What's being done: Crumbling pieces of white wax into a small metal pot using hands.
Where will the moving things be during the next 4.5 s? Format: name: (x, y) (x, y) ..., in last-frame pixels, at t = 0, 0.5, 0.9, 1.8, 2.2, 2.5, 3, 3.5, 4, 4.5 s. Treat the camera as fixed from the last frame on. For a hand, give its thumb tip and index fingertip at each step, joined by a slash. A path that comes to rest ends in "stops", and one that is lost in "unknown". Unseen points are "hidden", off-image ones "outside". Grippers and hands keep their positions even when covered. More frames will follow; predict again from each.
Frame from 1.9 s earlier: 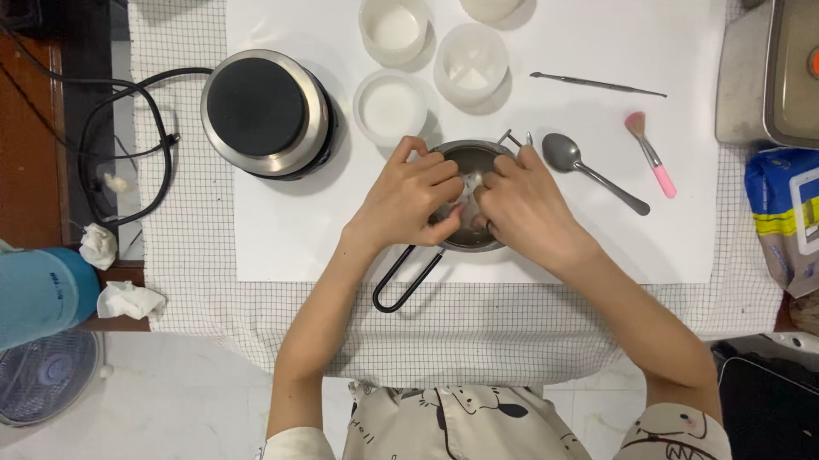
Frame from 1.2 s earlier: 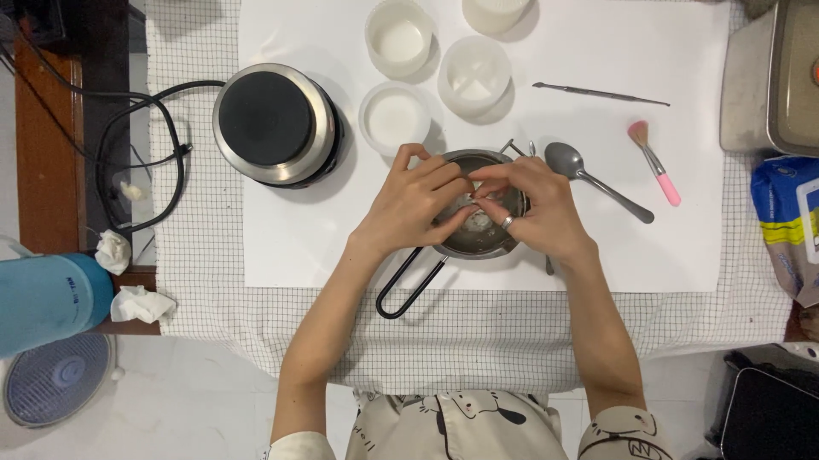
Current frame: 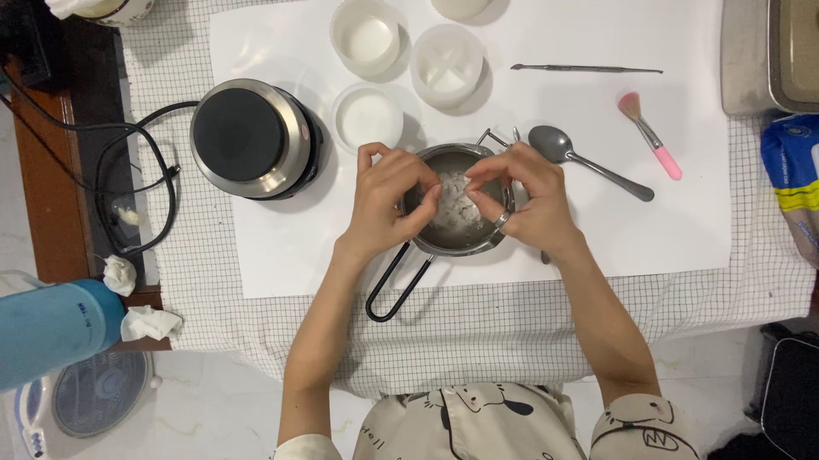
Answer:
white wax pieces: (457, 189) (455, 193) (450, 201) (430, 202) (436, 204) (452, 196) (454, 188) (449, 187) (453, 186) (455, 191)
left hand: (442, 185)/(436, 194) (453, 192)/(449, 200) (434, 179)/(429, 190) (416, 178)/(412, 184) (439, 210)/(428, 193) (447, 200)/(437, 198) (448, 194)/(446, 193) (446, 188)/(443, 194) (448, 185)/(453, 190) (453, 196)/(448, 191)
right hand: (466, 193)/(468, 174) (457, 197)/(458, 190) (484, 177)/(489, 185) (467, 203)/(451, 201) (451, 187)/(446, 181) (462, 181)/(451, 174) (452, 199)/(451, 173) (445, 208)/(458, 188) (457, 183)/(459, 180) (456, 186)/(454, 186)

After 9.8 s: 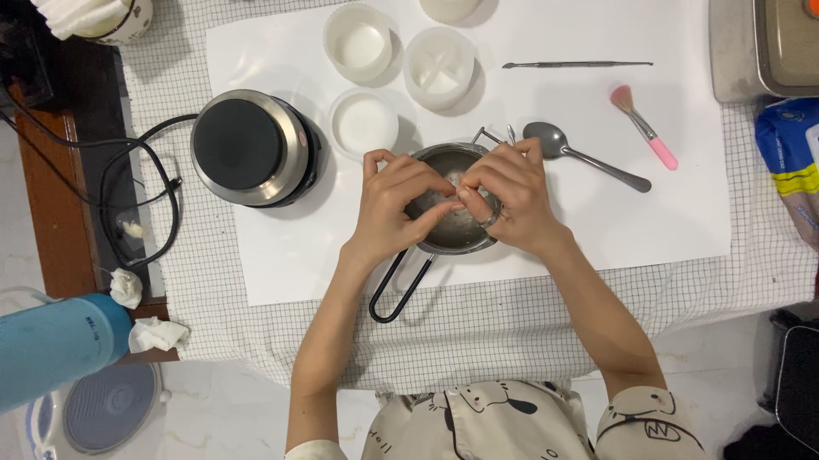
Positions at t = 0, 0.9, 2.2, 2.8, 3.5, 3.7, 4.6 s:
left hand: (460, 201)/(454, 196) (453, 193)/(448, 193) (454, 190)/(450, 193) (455, 191)/(458, 195) (445, 190)/(442, 201) (446, 198)/(450, 205) (452, 195)/(450, 199)
right hand: (455, 186)/(465, 197) (447, 197)/(455, 199) (460, 180)/(462, 188) (446, 200)/(463, 187) (475, 183)/(478, 192) (465, 188)/(466, 188) (457, 188)/(460, 171)

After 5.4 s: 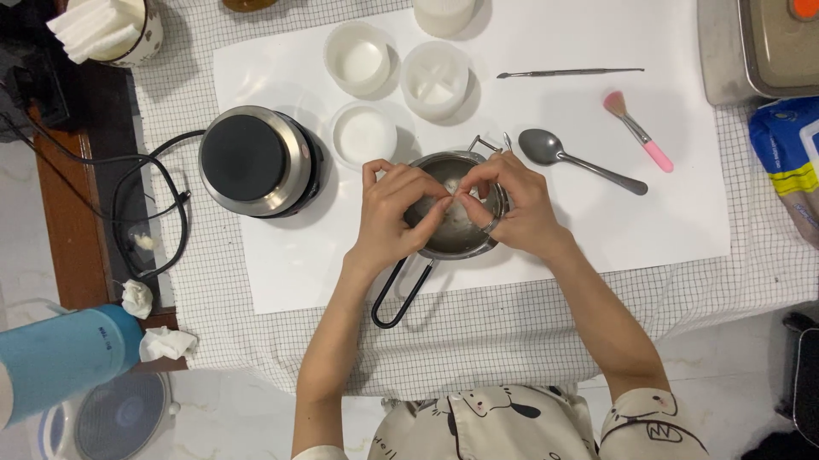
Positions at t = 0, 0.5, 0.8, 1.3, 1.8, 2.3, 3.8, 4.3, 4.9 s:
left hand: (451, 197)/(448, 203) (447, 195)/(444, 207) (454, 210)/(451, 206) (446, 199)/(449, 203) (447, 195)/(443, 168) (448, 203)/(450, 198) stops

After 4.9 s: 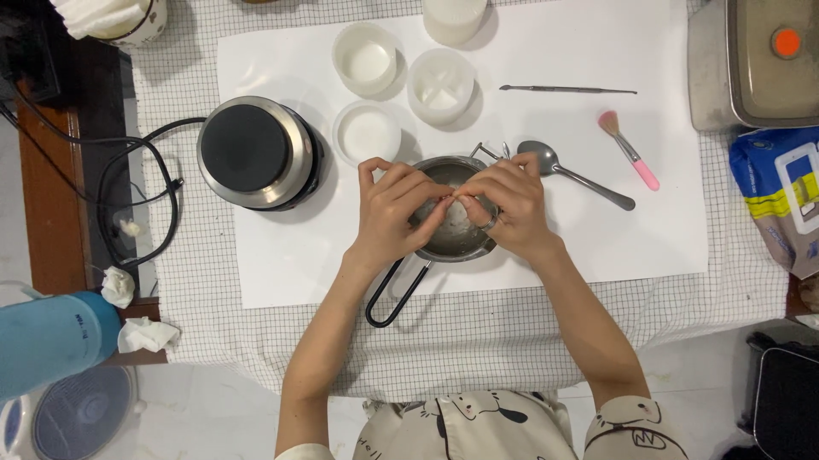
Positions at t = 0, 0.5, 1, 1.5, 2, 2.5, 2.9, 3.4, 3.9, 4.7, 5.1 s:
left hand: (451, 197)/(452, 195) (444, 193)/(447, 196) (449, 200)/(451, 205) (438, 195)/(439, 200) (452, 206)/(452, 206) (450, 203)/(453, 189) (464, 214)/(461, 206) (454, 205)/(454, 210) (453, 201)/(445, 216) (450, 194)/(454, 199) (440, 188)/(439, 199)
right hand: (458, 193)/(458, 195) (452, 193)/(457, 191) (457, 200)/(458, 205) (466, 206)/(473, 212) (470, 206)/(472, 212) (454, 196)/(459, 190) (459, 194)/(465, 204) (462, 198)/(467, 213) (452, 202)/(457, 204) (460, 196)/(463, 198) (464, 193)/(467, 194)

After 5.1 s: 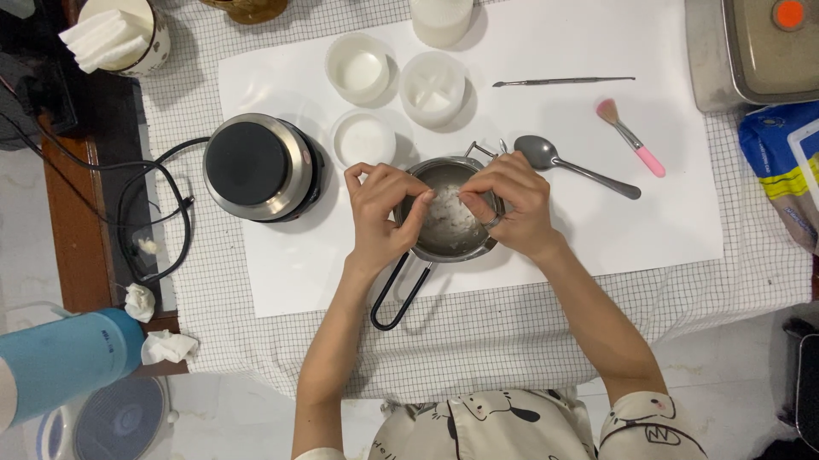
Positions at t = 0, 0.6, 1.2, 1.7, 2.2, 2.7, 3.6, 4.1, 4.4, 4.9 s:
left hand: (431, 190)/(432, 200) (446, 211)/(441, 199) (442, 197)/(445, 195) (454, 204)/(449, 200) (458, 204)/(449, 194) (461, 210)/(459, 205) (434, 193)/(434, 196) (433, 191)/(427, 203) (439, 197)/(426, 211) (435, 211)/(438, 209)
right hand: (456, 193)/(460, 193) (455, 192)/(455, 192) (458, 188)/(458, 189) (448, 196)/(452, 193) (449, 196)/(454, 204) (451, 206)/(473, 212) (456, 201)/(464, 206) (452, 209)/(457, 210) (445, 208)/(451, 215) (456, 201)/(445, 180)

